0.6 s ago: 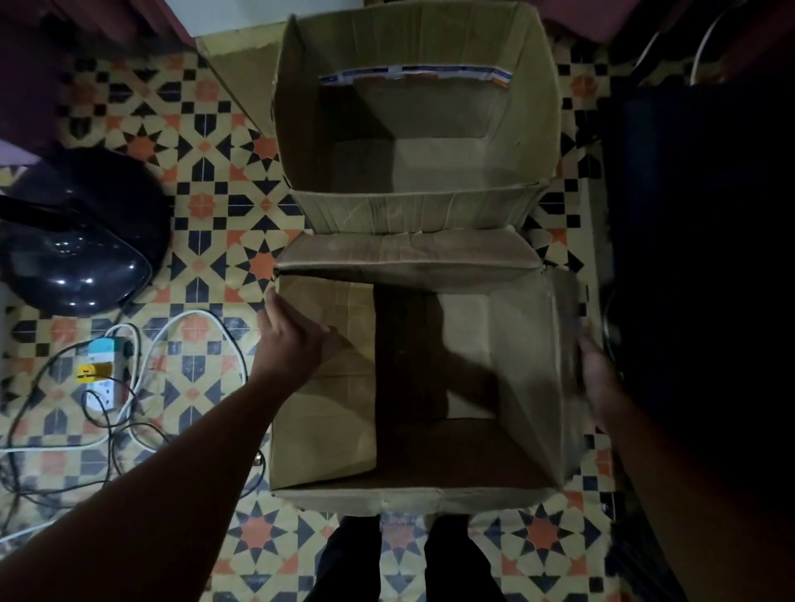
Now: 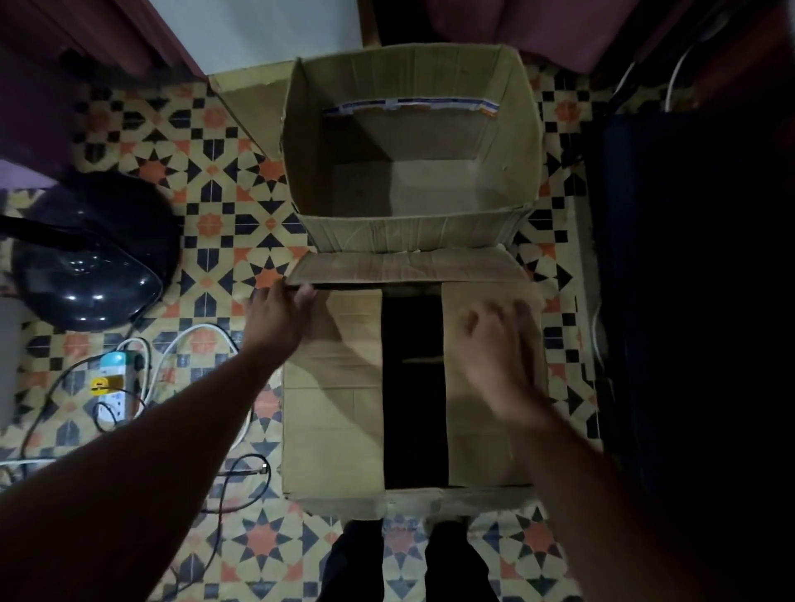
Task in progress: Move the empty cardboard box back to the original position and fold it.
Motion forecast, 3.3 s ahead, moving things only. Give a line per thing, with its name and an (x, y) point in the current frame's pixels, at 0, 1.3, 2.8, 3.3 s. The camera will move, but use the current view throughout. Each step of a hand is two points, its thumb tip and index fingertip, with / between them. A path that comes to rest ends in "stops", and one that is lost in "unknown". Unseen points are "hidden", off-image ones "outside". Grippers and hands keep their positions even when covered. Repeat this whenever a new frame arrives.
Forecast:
brown cardboard box with flaps: (414, 385) (414, 357) stops
left hand: (311, 282)/(291, 288) (313, 339)/(285, 312) (306, 363)/(266, 348) (310, 366)/(295, 349)
right hand: (467, 311)/(469, 312) (495, 352)/(532, 304) (529, 370)/(550, 345) (520, 383)/(546, 357)

